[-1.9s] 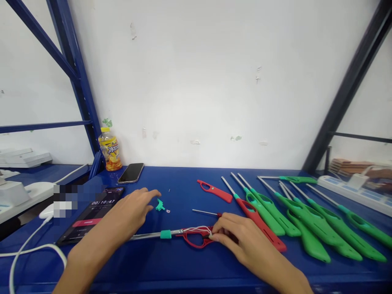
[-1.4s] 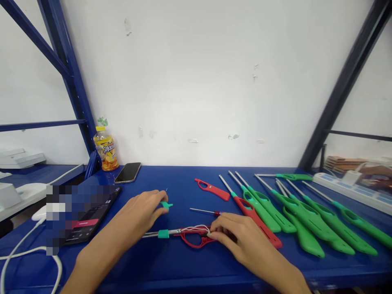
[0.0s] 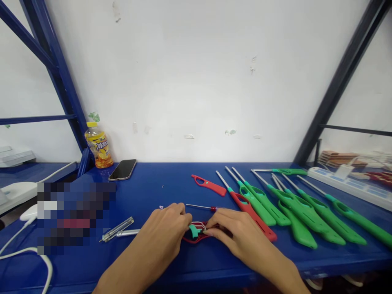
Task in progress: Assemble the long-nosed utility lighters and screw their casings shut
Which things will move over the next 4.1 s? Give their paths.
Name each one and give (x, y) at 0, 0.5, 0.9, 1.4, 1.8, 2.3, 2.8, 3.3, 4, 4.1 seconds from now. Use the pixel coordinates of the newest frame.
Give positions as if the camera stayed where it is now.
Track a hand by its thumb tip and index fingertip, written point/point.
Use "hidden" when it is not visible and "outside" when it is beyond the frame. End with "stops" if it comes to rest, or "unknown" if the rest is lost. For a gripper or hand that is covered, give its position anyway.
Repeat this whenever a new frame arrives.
green plastic trigger: (194, 231) (194, 229) (196, 230) (196, 228) (197, 226) stops
left hand: (178, 221)/(184, 234) (174, 220)/(186, 231) (185, 224)/(188, 233) (175, 222)/(189, 227) (176, 218)/(190, 223) (179, 216)/(191, 222) (180, 217)/(191, 222) stops

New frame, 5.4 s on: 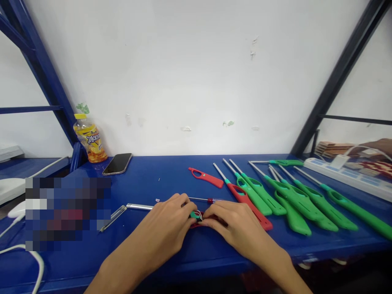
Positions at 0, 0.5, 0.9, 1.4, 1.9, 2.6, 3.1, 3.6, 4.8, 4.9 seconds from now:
left hand: (187, 214)/(193, 219) (185, 217)/(193, 222) (179, 217)/(191, 221) (177, 216)/(191, 221) (178, 217)/(193, 221) (176, 215)/(191, 220) (178, 215)/(193, 221) (178, 215)/(193, 220) (182, 215)/(191, 218) (183, 215)/(192, 218)
right hand: (201, 219)/(202, 222) (202, 219)/(202, 223) (200, 220)/(204, 223) (200, 221)/(206, 227) (203, 221)/(203, 226) (202, 219)/(205, 224) (202, 219)/(205, 224) (203, 219)/(203, 224) (205, 207)/(205, 211) (203, 205)/(203, 208)

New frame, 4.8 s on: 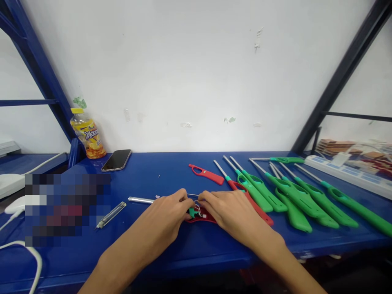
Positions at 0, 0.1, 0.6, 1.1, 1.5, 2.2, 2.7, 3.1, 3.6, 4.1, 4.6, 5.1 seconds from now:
green plastic trigger: (192, 212) (193, 212) (195, 214) (194, 214) (199, 218) (198, 219) (200, 220) (199, 219) stops
left hand: (182, 211)/(191, 214) (183, 211)/(192, 214) (182, 211)/(190, 220) (179, 211)/(192, 217) (180, 214)/(199, 222) (186, 212)/(198, 221) (190, 216)/(197, 222) (183, 215)/(198, 224) (168, 205)/(182, 208) (170, 205)/(175, 217) stops
right hand: (206, 204)/(205, 207) (203, 202)/(204, 205) (206, 215)/(205, 220) (203, 216)/(205, 223) (210, 223)/(209, 225) (210, 218)/(213, 228) (208, 222)/(207, 230) (210, 223)/(208, 230) (212, 221)/(206, 218) (207, 225)/(204, 217) stops

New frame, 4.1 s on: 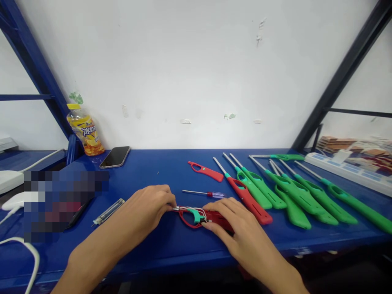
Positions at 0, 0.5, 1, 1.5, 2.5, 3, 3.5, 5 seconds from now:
open red lighter body with metal nozzle: (190, 215) (190, 214) (191, 214) (191, 214) (191, 214) (192, 214) (191, 218) (199, 225)
green plastic trigger: (196, 216) (197, 215) (197, 214) (197, 214) (197, 215) (198, 215) (197, 218) (206, 227)
left hand: (168, 202)/(174, 214) (170, 204)/(174, 211) (168, 205)/(173, 212) (170, 203)/(176, 213) (175, 204)/(179, 211) (174, 205)/(177, 210) (173, 209)/(175, 221) (179, 215)/(194, 229)
right hand: (206, 222)/(203, 213) (207, 223)/(202, 215) (207, 222)/(203, 214) (207, 221)/(203, 212) (207, 222)/(203, 214) (207, 222)/(203, 212) (209, 218)/(203, 205) (217, 211)/(204, 210)

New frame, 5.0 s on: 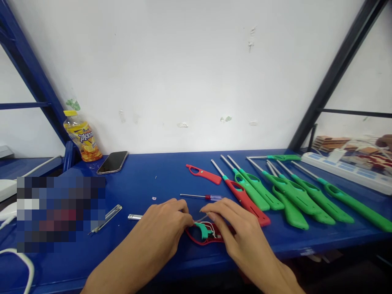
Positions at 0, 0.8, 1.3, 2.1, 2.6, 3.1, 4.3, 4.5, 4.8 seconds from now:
clear lighter fuel tank: (107, 219) (107, 219) (118, 210) (133, 198) (188, 213) (215, 215) (217, 212) stops
tiny white plastic valve piece: (154, 198) (154, 198) (154, 198) (154, 198) (154, 198) hidden hidden hidden (187, 195)
left hand: (177, 220)/(192, 233) (177, 218)/(188, 232) (137, 192)/(143, 188) (134, 195)/(146, 191) (191, 214)/(207, 193) (156, 196)/(164, 191) (165, 196)/(168, 203) (175, 191)/(185, 190) (184, 195)/(191, 196)
right hand: (215, 215)/(202, 215) (212, 221)/(201, 222) (216, 214)/(208, 213) (232, 203)/(227, 190) (216, 224)/(211, 212) (218, 217)/(216, 219) (220, 212)/(213, 207) (217, 215)/(212, 209) (217, 214)/(212, 209)

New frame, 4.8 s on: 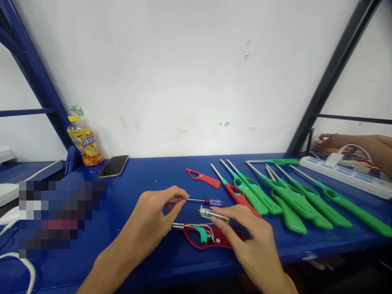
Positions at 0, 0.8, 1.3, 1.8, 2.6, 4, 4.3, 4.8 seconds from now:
clear lighter fuel tank: (216, 216) (219, 217) (219, 217) (219, 218) (226, 211) (230, 217) stops
tiny white plastic valve piece: (187, 198) (205, 205) (205, 205) (203, 208) (216, 201) (216, 217) stops
left hand: (183, 199)/(190, 200) (199, 205)/(206, 211) (196, 203)/(208, 211) (194, 206)/(190, 228) (200, 208)/(206, 211) (208, 216)/(215, 221) stops
right hand: (216, 218)/(211, 213) (219, 221)/(214, 217) (218, 221)/(213, 218) (218, 222)/(214, 225) (230, 211)/(225, 213) (224, 210)/(219, 217) stops

